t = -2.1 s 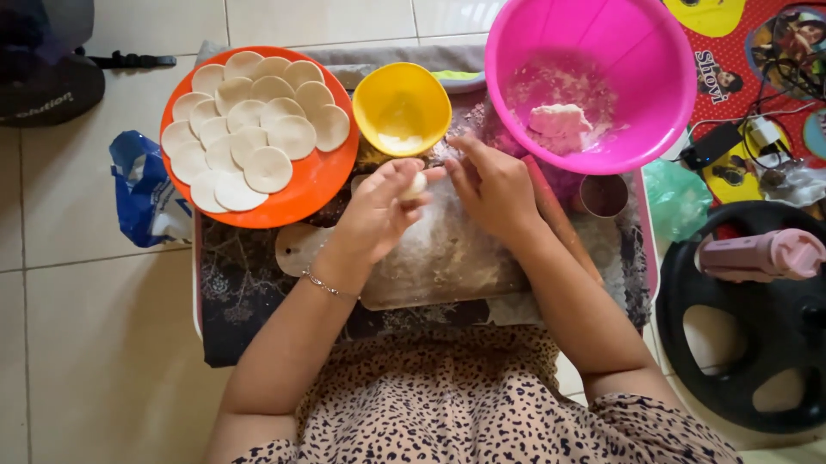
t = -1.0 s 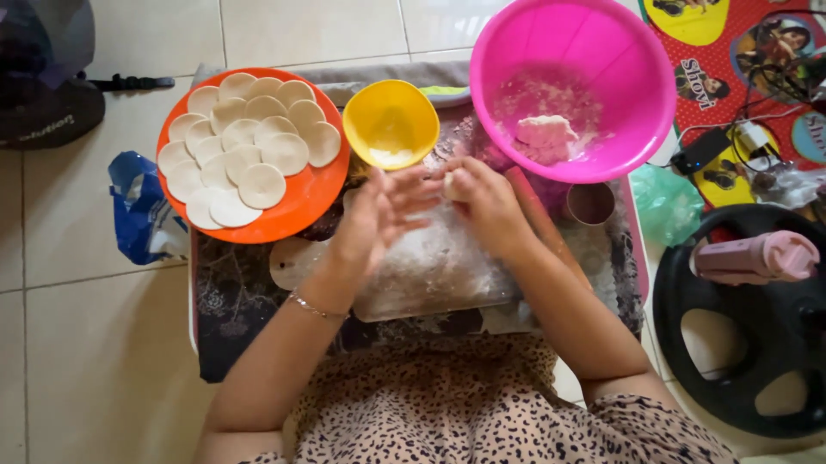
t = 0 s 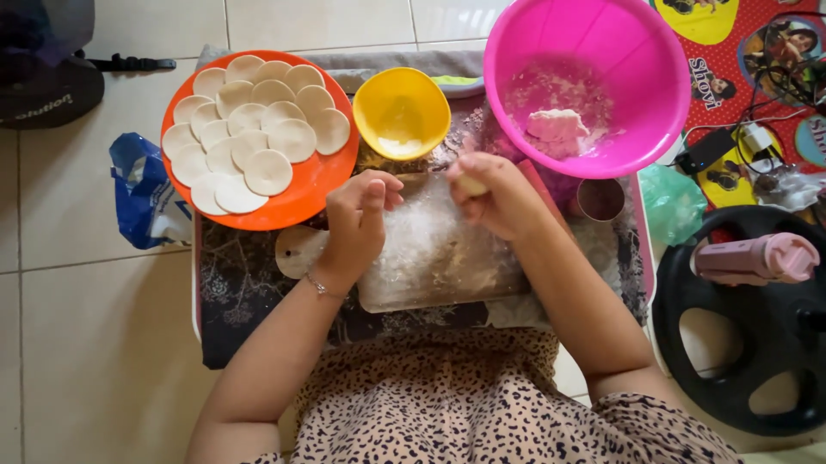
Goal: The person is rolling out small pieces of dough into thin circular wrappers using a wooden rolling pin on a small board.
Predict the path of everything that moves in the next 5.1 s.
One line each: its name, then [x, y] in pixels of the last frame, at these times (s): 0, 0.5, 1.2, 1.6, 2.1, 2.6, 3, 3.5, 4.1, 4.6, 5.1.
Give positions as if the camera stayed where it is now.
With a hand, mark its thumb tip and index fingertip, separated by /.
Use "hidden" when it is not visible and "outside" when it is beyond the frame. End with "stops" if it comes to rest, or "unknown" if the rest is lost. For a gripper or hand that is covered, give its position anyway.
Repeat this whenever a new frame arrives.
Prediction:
small piece of white dough: [472, 186] [477, 183] [482, 179] [486, 179] [490, 179] [468, 180] [479, 184] [494, 188] [467, 188] [484, 198] [477, 196]
left hand: [375, 179]/[402, 191] [371, 178]/[402, 191] [366, 172]/[396, 189] [361, 170]/[394, 188] [366, 168]/[396, 182] [412, 183]/[406, 176] [413, 182]/[407, 172] [413, 182]/[405, 170] [408, 180]/[402, 171] [412, 181]/[406, 174] [411, 182]/[408, 175]
right hand: [467, 158]/[453, 173] [508, 128]/[495, 187] [479, 152]/[466, 170] [519, 134]/[506, 191] [503, 132]/[492, 188] [475, 169]/[448, 165] [503, 136]/[496, 192] [508, 136]/[484, 186] [467, 171]/[449, 171] [487, 144]/[486, 204] [507, 142]/[486, 208]

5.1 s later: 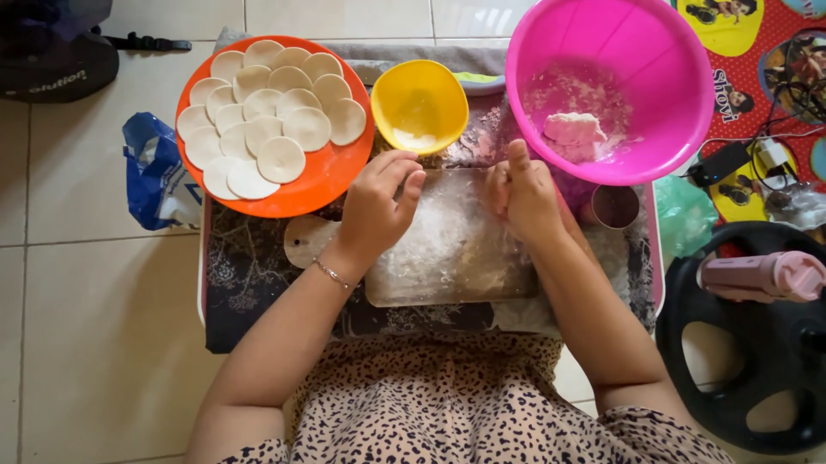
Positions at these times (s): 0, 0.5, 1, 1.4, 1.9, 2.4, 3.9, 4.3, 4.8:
right hand: [525, 141]/[498, 206] [482, 166]/[462, 173] [540, 131]/[527, 190] [485, 160]/[462, 163] [474, 192]/[476, 207] [529, 138]/[500, 200] [512, 141]/[500, 201] [477, 168]/[475, 177] [489, 158]/[495, 207]

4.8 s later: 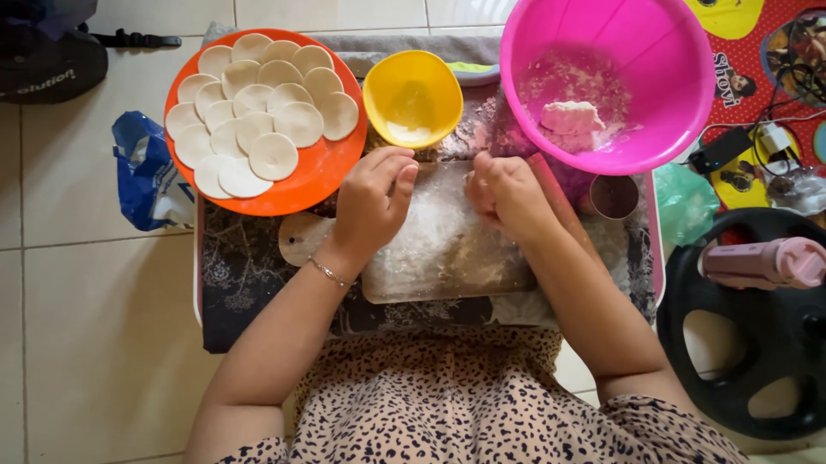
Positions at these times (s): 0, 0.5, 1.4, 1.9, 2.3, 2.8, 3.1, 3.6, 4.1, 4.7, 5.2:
small piece of white dough: [472, 179] [461, 170] [453, 189] [445, 204] [426, 200] [439, 190] [434, 193] [437, 193] [443, 189] [455, 207] [452, 202]
left hand: [415, 168]/[417, 164] [420, 173]/[419, 162] [437, 186]/[450, 178] [439, 202]/[446, 192] [431, 190]/[428, 197] [447, 210]/[426, 170] [442, 200]/[433, 177] [435, 193]/[434, 195] [447, 213]/[444, 199] [449, 225]/[442, 228] [450, 212]/[445, 226]
right hand: [484, 150]/[491, 200] [469, 169]/[441, 146] [466, 170]/[425, 158] [448, 189]/[441, 212] [459, 181]/[433, 189] [447, 185]/[449, 179] [443, 187]/[455, 207] [438, 195]/[452, 193] [442, 187]/[440, 186] [447, 190]/[460, 212] [441, 195]/[458, 222]

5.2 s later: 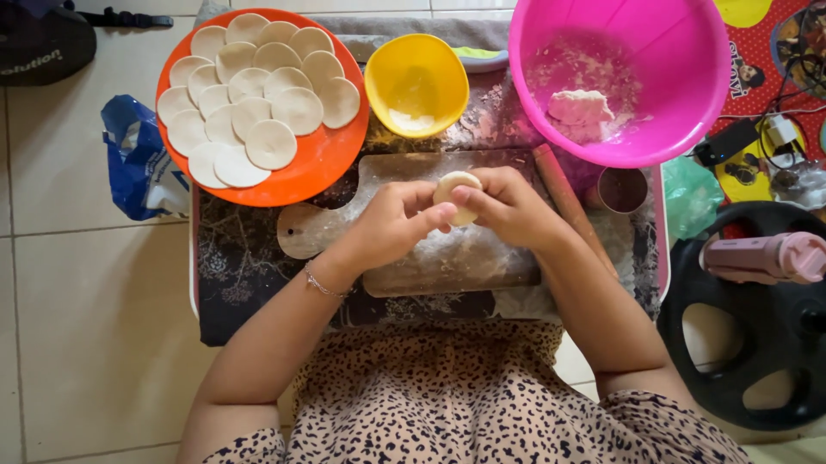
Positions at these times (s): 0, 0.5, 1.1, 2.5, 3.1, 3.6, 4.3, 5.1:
small piece of white dough: [458, 197] [446, 195] [456, 211] [464, 216] [466, 210] [461, 201] [447, 198] [452, 196]
left hand: [456, 208]/[451, 221] [452, 204]/[448, 217] [457, 209]/[452, 231] [451, 208]/[451, 216] [450, 210]/[448, 218] [447, 192]/[447, 201] [449, 199]/[445, 193] [460, 213]/[449, 169]
right hand: [447, 190]/[464, 218] [456, 184]/[468, 218] [454, 199]/[477, 230] [461, 192]/[479, 222] [455, 205]/[478, 222] [459, 209]/[465, 224] [463, 190]/[469, 239] [454, 182]/[462, 196]

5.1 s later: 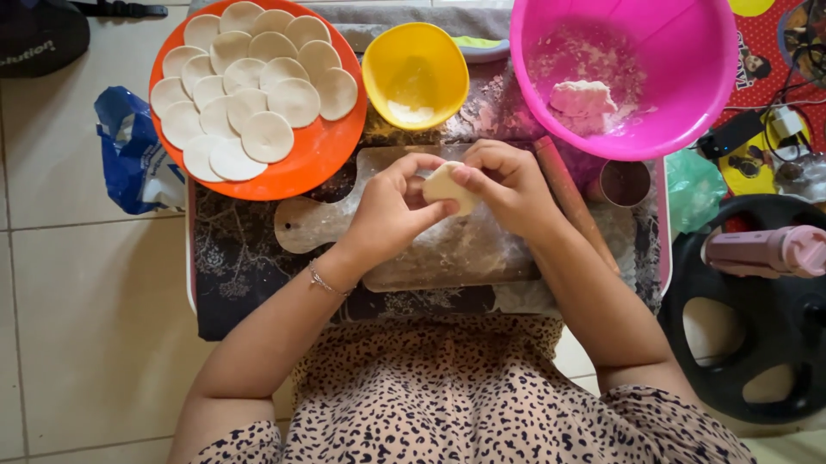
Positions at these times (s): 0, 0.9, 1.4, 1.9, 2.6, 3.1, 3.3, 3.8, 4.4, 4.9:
small piece of white dough: [450, 189] [458, 188] [454, 193] [443, 197] [455, 170] [443, 172] [446, 173] [445, 180] [452, 182] [461, 184]
left hand: [459, 206]/[448, 161] [446, 193]/[440, 198] [439, 185]/[437, 189] [435, 176]/[436, 181] [442, 180]/[443, 154] [431, 170]/[432, 179] [435, 171]/[436, 179] [433, 173]/[438, 167] [431, 174]/[434, 169] [451, 191]/[448, 166]
right hand: [452, 175]/[461, 189] [457, 170]/[464, 176] [447, 185]/[460, 194] [436, 212]/[450, 211] [450, 179]/[460, 195] [446, 182]/[451, 187] [450, 180]/[464, 190] stops

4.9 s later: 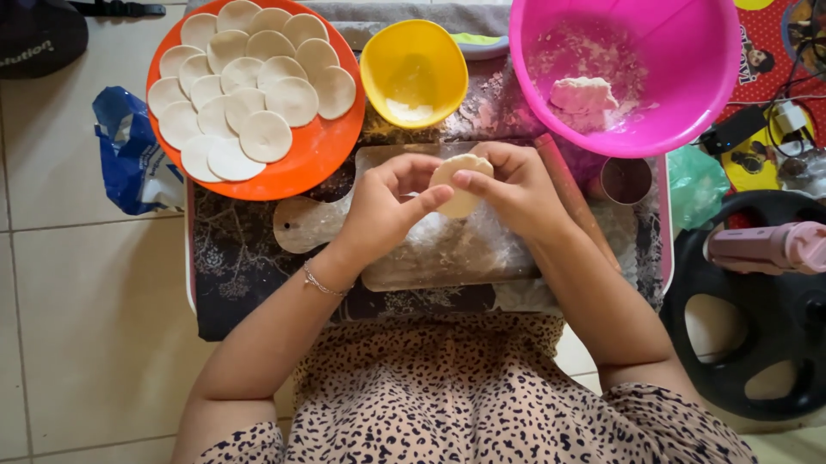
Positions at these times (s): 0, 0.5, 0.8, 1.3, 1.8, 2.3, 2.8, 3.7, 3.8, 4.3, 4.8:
small piece of white dough: [461, 184] [453, 177] [457, 174] [459, 182] [453, 172] [447, 169] [403, 157] [416, 216] stops
wooden rolling pin: [580, 205] [580, 205] [580, 205] [580, 205] [580, 205] [580, 205] [566, 202] [489, 223] [432, 231] [425, 210] [422, 217]
left hand: [451, 192]/[447, 166] [446, 184]/[443, 174] [443, 192]/[435, 178] [437, 179]/[437, 180] [438, 185]/[427, 154] [442, 194]/[431, 154] [396, 179]/[394, 160] [363, 244]/[373, 215] [373, 207]/[376, 180] [384, 183]/[358, 129] [388, 195]/[361, 141]
right hand: [445, 179]/[463, 187] [441, 186]/[457, 185] [442, 187]/[454, 184] [445, 189]/[459, 192] [444, 185]/[457, 188] [456, 166]/[459, 175] [556, 218]/[571, 191] [524, 254]/[529, 224] [479, 244]/[481, 218] [461, 169]/[477, 131] [457, 188]/[473, 145]

